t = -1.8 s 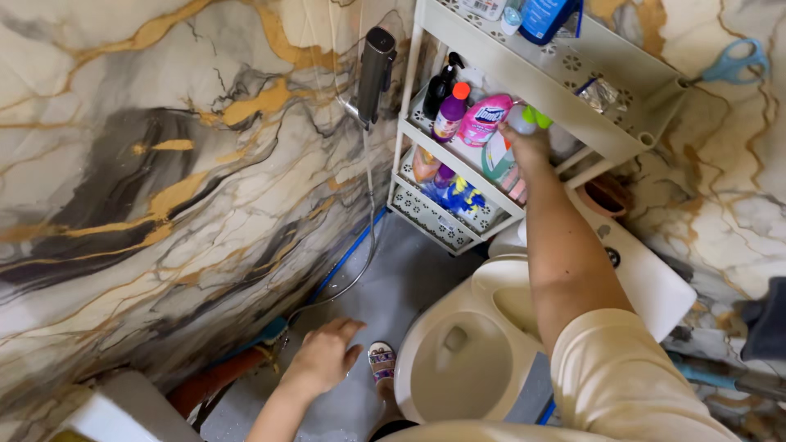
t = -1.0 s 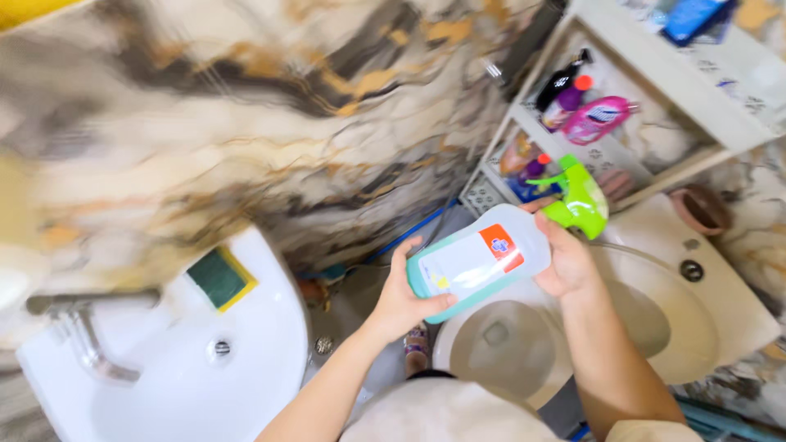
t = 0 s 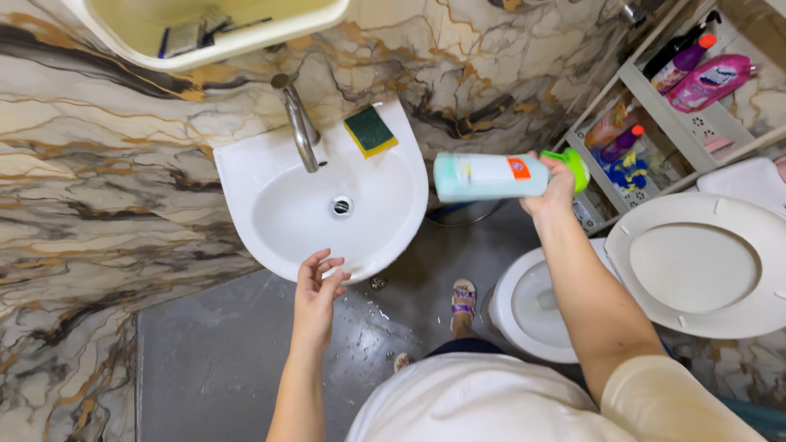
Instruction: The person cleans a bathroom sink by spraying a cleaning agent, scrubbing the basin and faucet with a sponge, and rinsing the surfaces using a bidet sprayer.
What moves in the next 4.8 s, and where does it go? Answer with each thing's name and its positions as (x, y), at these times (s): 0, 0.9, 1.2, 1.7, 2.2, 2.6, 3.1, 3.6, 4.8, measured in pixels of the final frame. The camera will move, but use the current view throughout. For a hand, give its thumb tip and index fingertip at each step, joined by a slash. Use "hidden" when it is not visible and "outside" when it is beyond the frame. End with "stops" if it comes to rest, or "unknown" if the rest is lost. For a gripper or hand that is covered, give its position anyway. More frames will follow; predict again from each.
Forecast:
spray bottle with green trigger: (506, 176) (485, 181) (481, 177) (484, 185) (465, 198) (416, 232) (437, 267) (508, 222) (456, 272)
round metal drain stopper: (341, 206) (341, 206) (341, 206) (358, 206) stops
left hand: (336, 273)/(326, 252) (400, 216)/(391, 204) (390, 223)/(379, 213) (375, 231)/(360, 208) (373, 232)/(358, 228) (334, 280)/(310, 267) (327, 312)/(301, 301) (328, 317)/(302, 304) (325, 334)/(303, 322)
right hand: (541, 161)/(533, 156) (433, 165)/(437, 162) (437, 164)/(432, 158) (449, 179)/(436, 160) (419, 202)/(414, 181) (369, 240)/(358, 218) (393, 283)/(378, 269) (461, 220)/(452, 201) (415, 279)/(401, 261)

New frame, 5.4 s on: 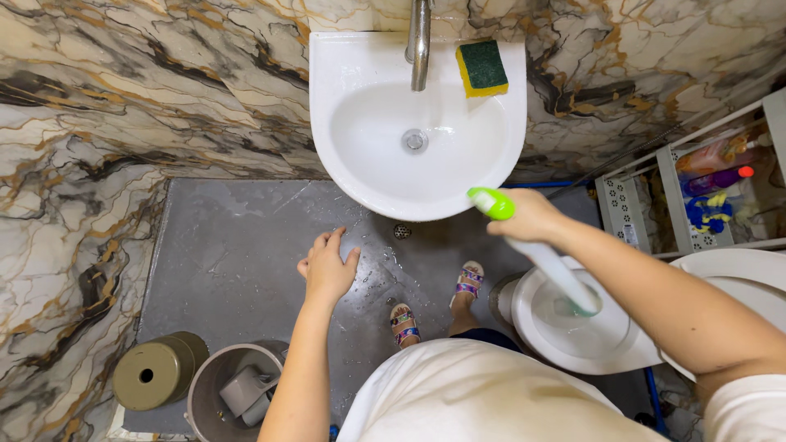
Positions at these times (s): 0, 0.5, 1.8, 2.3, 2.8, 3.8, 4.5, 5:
spray bottle with green trigger: (536, 252) (431, 241) (542, 106) (628, 137) outside hidden hidden hidden
green and yellow sponge: (481, 68) (481, 68) (481, 68) (481, 68) (481, 68) (481, 68) (460, 103) (420, 141)
metal faucet lever: outside outside outside outside outside outside (427, 14) (423, 24)
left hand: (357, 253)/(342, 229) (348, 240)/(332, 216) (491, 142)/(482, 119) (568, 131)/(559, 100) (715, 187)/(725, 165) (433, 48)/(450, 1) (423, 47)/(418, 31) (432, 25)/(414, 18)
right hand: (492, 230)/(488, 206) (396, 220)/(397, 196) (510, 101)/(525, 65) (614, 112)/(625, 82) outside outside (445, 116)/(461, 100) (416, 139)/(411, 138)

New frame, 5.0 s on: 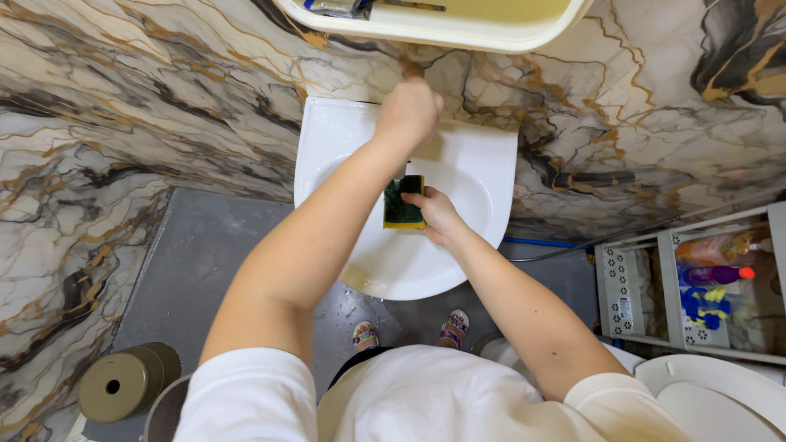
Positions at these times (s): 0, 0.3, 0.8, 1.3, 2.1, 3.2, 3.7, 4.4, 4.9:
green and yellow sponge: (404, 203) (426, 192) (355, 216) (359, 221) (366, 158) (408, 192) (473, 186) (445, 222) (419, 253)
left hand: (429, 95)/(413, 84) (433, 103)/(402, 53) (336, 204)/(298, 176) (331, 195)/(297, 177) (332, 202)/(298, 178) (333, 205)/(304, 180) (331, 204)/(306, 182) (335, 207)/(314, 179) (338, 207)/(317, 179)
right hand: (405, 195)/(402, 191) (429, 205)/(437, 189) (372, 231)/(364, 222) (373, 240)/(368, 222) (373, 177)/(377, 163) (402, 210)/(403, 205) (468, 214)/(467, 199) (423, 228)/(432, 213) (423, 261)/(422, 254)

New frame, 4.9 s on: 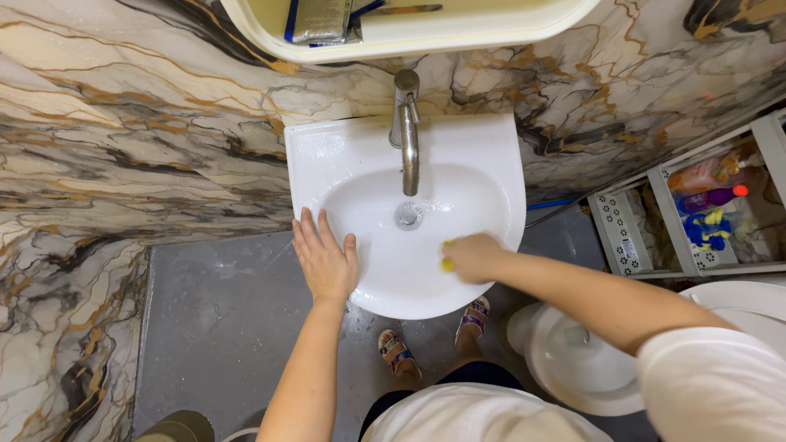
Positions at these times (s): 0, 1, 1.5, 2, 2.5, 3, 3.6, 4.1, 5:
green and yellow sponge: (452, 260) (506, 157) (531, 160) (554, 164) (662, 131) (645, 126) (567, 143) (552, 126) (371, 257)
left hand: (351, 236)/(319, 212) (344, 233)/(314, 210) (337, 237)/(309, 215) (513, 210)/(499, 173) (576, 225)/(568, 233) (219, 391)/(204, 391) (540, 188)/(502, 175) (382, 280)/(369, 267) (303, 312)/(272, 309)
right hand: (451, 265)/(446, 257) (498, 177)/(514, 145) (495, 164)/(471, 177) (572, 146)/(547, 147) (695, 116)/(654, 108) (673, 107)/(636, 103) (601, 119)/(544, 121) (559, 114)/(540, 101) (382, 278)/(371, 253)

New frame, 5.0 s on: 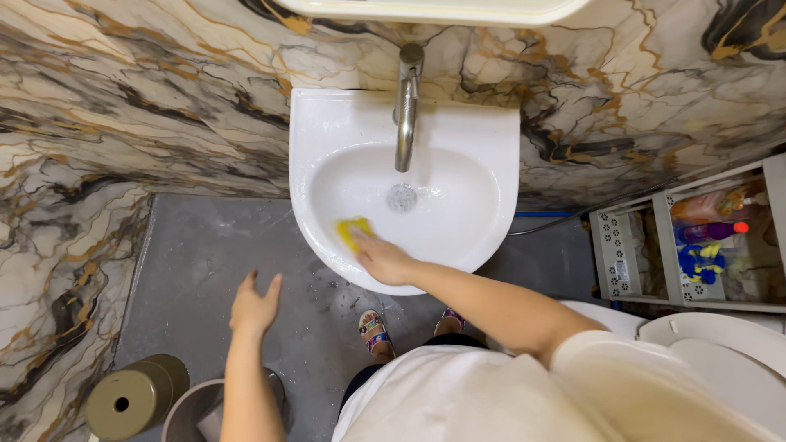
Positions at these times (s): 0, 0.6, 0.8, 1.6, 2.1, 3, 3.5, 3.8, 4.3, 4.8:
green and yellow sponge: (355, 235) (353, 194) (397, 233) (314, 132) (309, 111) (314, 166) (388, 230) (440, 275) (311, 206) (497, 206)
left hand: (280, 277)/(251, 270) (311, 184)/(291, 173) (304, 187)/(292, 175) (296, 197)/(305, 192) (306, 239)/(327, 239) (274, 302)/(301, 295) (296, 313)/(324, 304) (303, 328)/(333, 317) (298, 307)/(328, 295) (347, 237)/(301, 245)
right hand: (362, 257)/(355, 232) (361, 219)/(358, 195) (403, 241)/(393, 228) (320, 159)/(312, 141) (306, 137)/(298, 113) (322, 205)/(323, 193) (395, 289)/(383, 271) (463, 287)/(441, 290) (304, 231)/(285, 197) (485, 219)/(477, 201)

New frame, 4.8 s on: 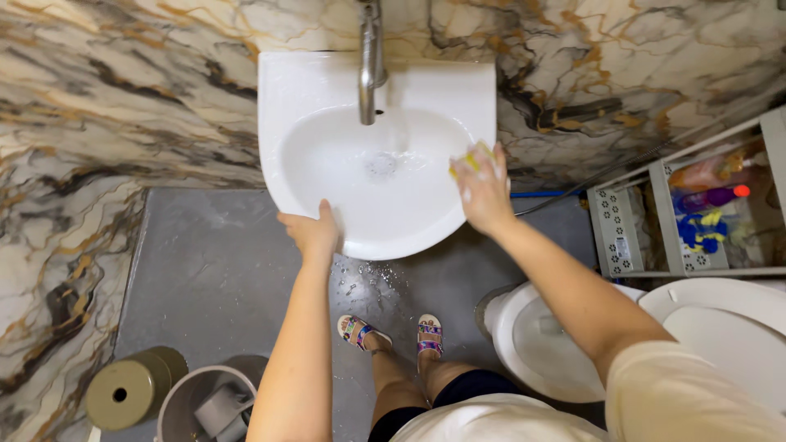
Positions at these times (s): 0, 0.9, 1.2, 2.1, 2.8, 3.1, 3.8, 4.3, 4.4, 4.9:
green and yellow sponge: (473, 165) hidden hidden (385, 259) (414, 215) (300, 144) (322, 180) (348, 131) (324, 127) (276, 160)
left hand: (324, 205)/(278, 215) (311, 206)/(269, 207) (313, 209)/(271, 209) (314, 207)/(284, 210) (248, 229)/(259, 233) (245, 236)/(258, 240) (228, 251)/(237, 252) (260, 224)/(269, 228) (269, 211)/(276, 215) (277, 162)/(263, 163)
right hand: (461, 179)/(452, 161) (494, 88)/(463, 105) (486, 55)/(461, 86) (381, 225)/(400, 227) (375, 223)/(409, 203) (273, 146)/(310, 138) (321, 191)/(325, 170) (346, 143)/(346, 126) (333, 141)/(330, 126) (284, 173)/(279, 154)

